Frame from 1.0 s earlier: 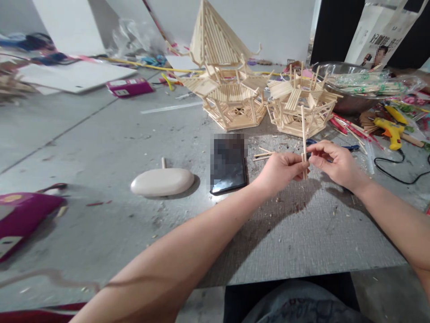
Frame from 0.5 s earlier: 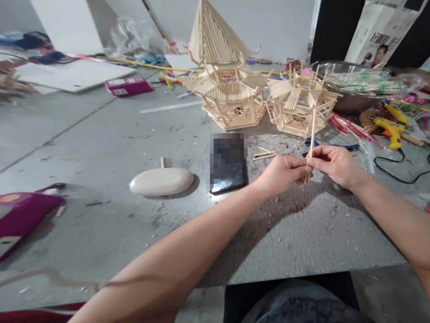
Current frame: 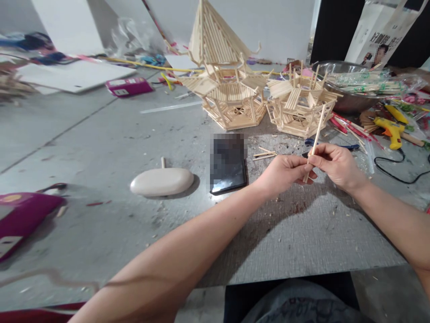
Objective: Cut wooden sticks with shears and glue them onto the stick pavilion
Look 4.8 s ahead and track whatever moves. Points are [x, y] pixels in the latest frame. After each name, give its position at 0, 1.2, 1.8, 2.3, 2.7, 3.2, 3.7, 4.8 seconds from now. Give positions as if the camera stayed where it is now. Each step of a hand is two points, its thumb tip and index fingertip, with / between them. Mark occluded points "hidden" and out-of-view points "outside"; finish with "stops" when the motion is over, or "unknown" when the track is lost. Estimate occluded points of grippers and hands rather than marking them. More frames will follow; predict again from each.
blue-handled shears: [333, 145] [326, 143] [325, 120] [325, 133] [319, 135] [303, 147] [303, 147] [303, 151]
long wooden stick: [316, 141] [300, 125] [309, 126] [319, 131] [290, 108] [303, 117] [306, 120] [306, 124]
bunch of short wooden stick pieces: [308, 167] [296, 155] [300, 159] [306, 161] [284, 141] [282, 147] stops
left hand: [314, 167]/[317, 172] [304, 152]/[303, 159] [306, 157]/[306, 165] [310, 164]/[315, 166] [286, 142]/[289, 146] [285, 144]/[286, 152] [286, 143]/[287, 148] [286, 147]/[287, 148]
right hand: [307, 159]/[310, 158] [334, 157]/[342, 156] [328, 149]/[327, 148] [318, 163]/[308, 160] [318, 155]/[319, 135] [314, 165]/[313, 141] [314, 165]/[313, 142] [312, 167]/[312, 155]

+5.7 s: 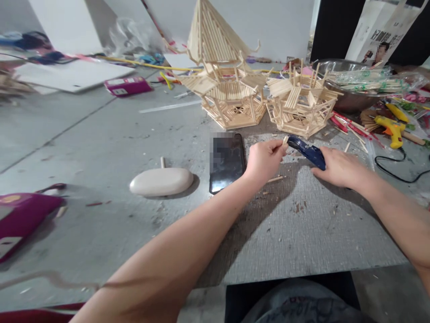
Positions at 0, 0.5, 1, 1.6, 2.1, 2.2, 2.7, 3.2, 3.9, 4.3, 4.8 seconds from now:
blue-handled shears: [308, 152] [314, 185] stops
long wooden stick: [347, 147] [346, 156] [333, 156] [309, 155] [306, 152] [305, 152] [301, 152] stops
bunch of short wooden stick pieces: [285, 144] [288, 149] [292, 152] [301, 160] [303, 163] [303, 163] [299, 161] stops
left hand: [286, 146]/[285, 157] [291, 148]/[292, 156] [297, 149]/[297, 153] [307, 157]/[308, 162] [309, 158]/[311, 165] [309, 158]/[312, 164] [306, 155]/[305, 162] [305, 154]/[307, 160] [308, 155]/[309, 162] [307, 154]/[308, 162] [307, 158]/[308, 163]
right hand: [313, 170]/[320, 158] [342, 145]/[339, 148] unknown

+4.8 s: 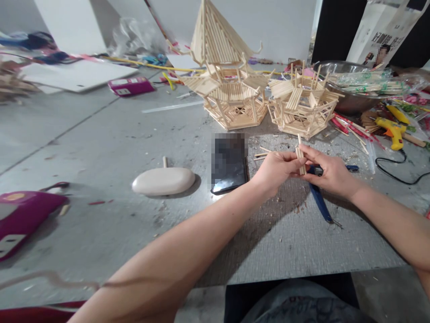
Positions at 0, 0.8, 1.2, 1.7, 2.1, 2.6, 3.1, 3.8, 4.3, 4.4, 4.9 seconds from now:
blue-handled shears: [316, 187] [316, 187] [316, 187] [314, 167] [318, 164] [323, 147] [317, 155] [308, 152] stops
long wooden stick: [302, 153] [301, 153] [290, 142] [290, 140] [290, 139] [292, 136] [292, 137] [295, 140] stops
bunch of short wooden stick pieces: [301, 161] [302, 162] [290, 151] [289, 148] [288, 145] [288, 144] [287, 145] [287, 148] stops
left hand: [308, 159]/[309, 164] [306, 158]/[307, 163] [295, 149]/[294, 153] [293, 149]/[294, 155] [291, 148]/[293, 154] [286, 149]/[284, 162] [284, 147]/[286, 153] [286, 150]/[287, 151] [286, 152]/[285, 154] [286, 152]/[284, 154] [286, 154]/[284, 159]
right hand: [302, 177]/[296, 145] [303, 177]/[299, 144] [309, 185]/[326, 174] [323, 186]/[325, 173] [323, 176]/[329, 168] [324, 156]/[321, 143] [318, 166]/[315, 150] [313, 168]/[311, 157] [316, 169]/[314, 158] [316, 169]/[314, 159] [313, 169]/[315, 165]

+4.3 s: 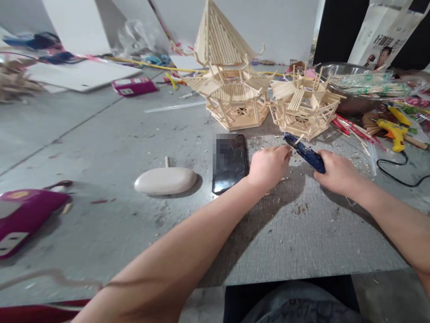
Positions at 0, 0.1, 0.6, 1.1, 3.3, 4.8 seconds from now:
blue-handled shears: [307, 154] [307, 154] [307, 155] [314, 150] [321, 155] [321, 155]
left hand: [288, 153]/[286, 155] [287, 153]/[286, 155] [288, 155]/[285, 159] [292, 153]/[293, 158] [297, 166]/[295, 170] [307, 155]/[307, 159]
right hand: [317, 170]/[316, 159] [317, 170]/[316, 160] [314, 170]/[316, 166] [315, 165]/[326, 151] [354, 137]/[355, 134] [304, 172]/[299, 145]

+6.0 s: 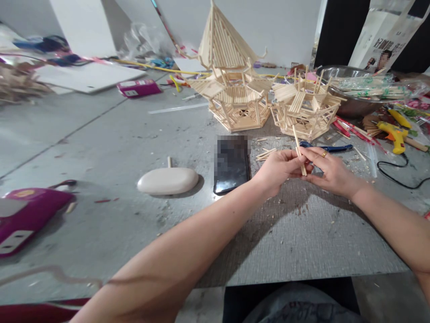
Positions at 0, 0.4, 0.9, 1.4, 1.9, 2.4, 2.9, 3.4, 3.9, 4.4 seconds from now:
long wooden stick: [299, 150] [298, 142] [229, 79] [228, 82] [235, 84] [231, 82] [238, 86] stops
left hand: [308, 157]/[309, 161] [306, 149]/[307, 153] [240, 72]/[242, 90] [240, 81]/[239, 94] [246, 83]/[245, 97] [239, 80]/[238, 96] [246, 88]/[247, 100] stops
right hand: [303, 179]/[296, 149] [303, 183]/[299, 144] [244, 190]/[256, 185] [209, 173]/[220, 156] [214, 161]/[231, 148] [223, 193]/[242, 192] [219, 233]/[246, 218] [218, 221]/[242, 210] [233, 181]/[243, 183] [240, 211]/[260, 205]

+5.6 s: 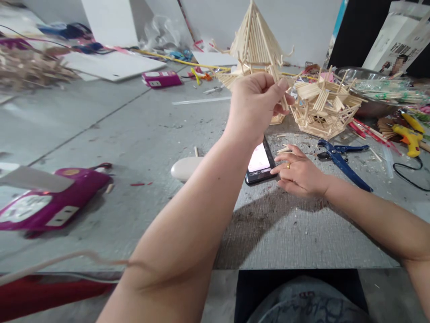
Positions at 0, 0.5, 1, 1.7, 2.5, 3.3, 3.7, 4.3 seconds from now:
long wooden stick: [278, 79] [279, 78] [278, 77] [276, 72] [276, 70] [275, 68] [271, 71] [343, 135]
left hand: [285, 83]/[287, 93] [285, 82]/[287, 95] [288, 83]/[287, 95] [286, 78]/[286, 94] [293, 81]/[286, 97] [294, 78]/[286, 95] [281, 78]/[284, 91] [347, 150]/[343, 160]
right hand: [275, 184]/[280, 186] [277, 182]/[281, 183] [269, 189]/[274, 185] [260, 190]/[274, 184] [244, 224]/[271, 212] [260, 202]/[275, 197] [268, 192]/[278, 182] unknown

